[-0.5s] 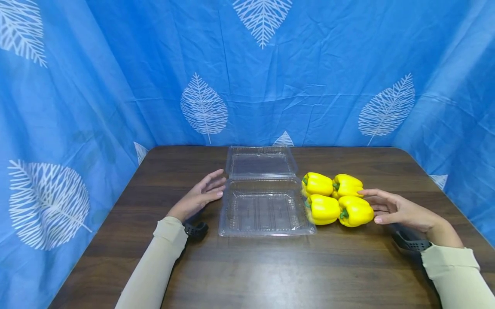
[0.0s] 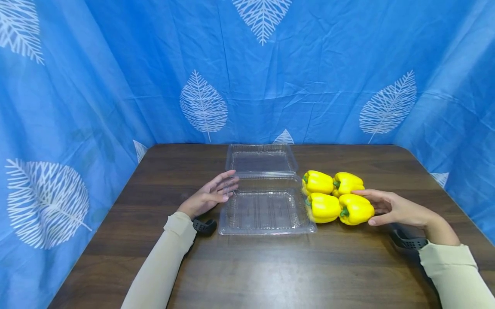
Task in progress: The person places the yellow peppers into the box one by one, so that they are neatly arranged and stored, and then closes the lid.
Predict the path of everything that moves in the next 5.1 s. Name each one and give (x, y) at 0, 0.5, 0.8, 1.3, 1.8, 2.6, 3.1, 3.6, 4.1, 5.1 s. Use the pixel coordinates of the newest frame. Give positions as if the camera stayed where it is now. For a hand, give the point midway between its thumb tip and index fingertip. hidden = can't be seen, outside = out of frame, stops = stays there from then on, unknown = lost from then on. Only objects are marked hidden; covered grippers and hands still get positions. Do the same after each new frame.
yellow bell pepper: (356, 209) (356, 211) (358, 212) (362, 207) (362, 199) (351, 193) (344, 190) (339, 188) (328, 186) (306, 185)
right hand: (363, 206) (363, 207) (364, 209) (369, 203) (370, 198) (359, 193) (351, 191) (346, 188) (335, 186) (313, 183)

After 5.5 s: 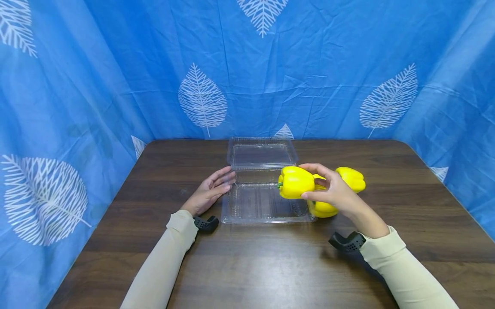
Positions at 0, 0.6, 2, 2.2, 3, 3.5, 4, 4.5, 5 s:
yellow bell pepper: (296, 183) (283, 187) (257, 194) (256, 194) (248, 202) stops
right hand: (304, 181) (289, 185) (262, 191) (260, 193) (252, 201) (252, 203) (253, 204) (256, 203) (267, 200)

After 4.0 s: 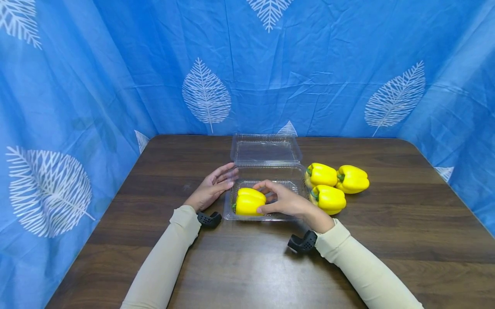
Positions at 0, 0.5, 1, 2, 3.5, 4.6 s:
right hand: (257, 201) (260, 200) (271, 197) (294, 192) (329, 179) (348, 169)

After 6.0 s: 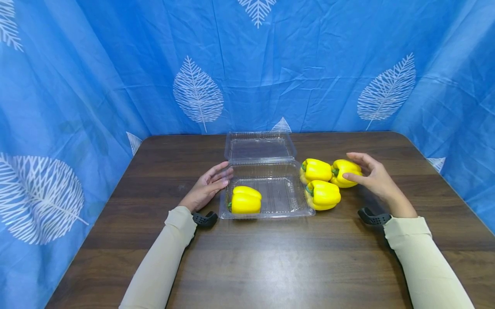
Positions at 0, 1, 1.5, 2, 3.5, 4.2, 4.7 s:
yellow bell pepper: (346, 173) (347, 173) (349, 168) (350, 164) (336, 163) (326, 168) (320, 170)
right hand: (349, 163) (346, 170) (350, 164) (353, 160) (337, 160) (327, 164) (320, 166)

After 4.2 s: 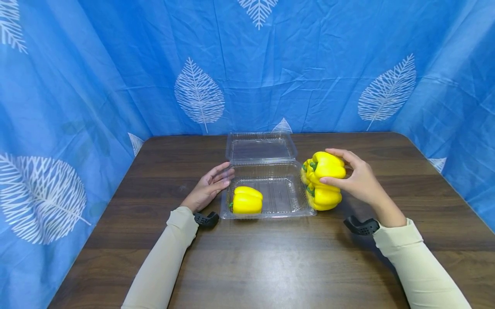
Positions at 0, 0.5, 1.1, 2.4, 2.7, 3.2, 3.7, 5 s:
yellow bell pepper: (327, 168) (321, 171) (312, 172) (290, 171) (286, 172) (278, 172) (272, 171) (251, 171)
right hand: (328, 164) (321, 167) (312, 169) (289, 166) (284, 167) (276, 167) (270, 166) (250, 166)

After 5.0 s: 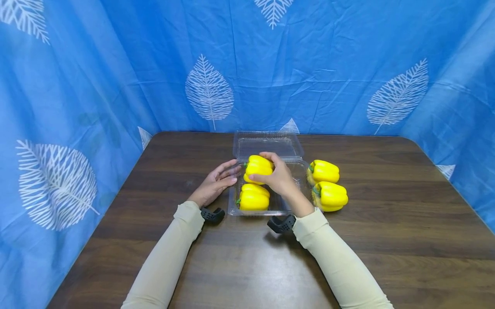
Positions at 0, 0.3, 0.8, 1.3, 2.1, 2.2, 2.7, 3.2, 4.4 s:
right hand: (258, 165) (255, 165) (258, 164) (253, 170) (255, 170) (258, 171) (269, 175) (278, 176) (307, 179)

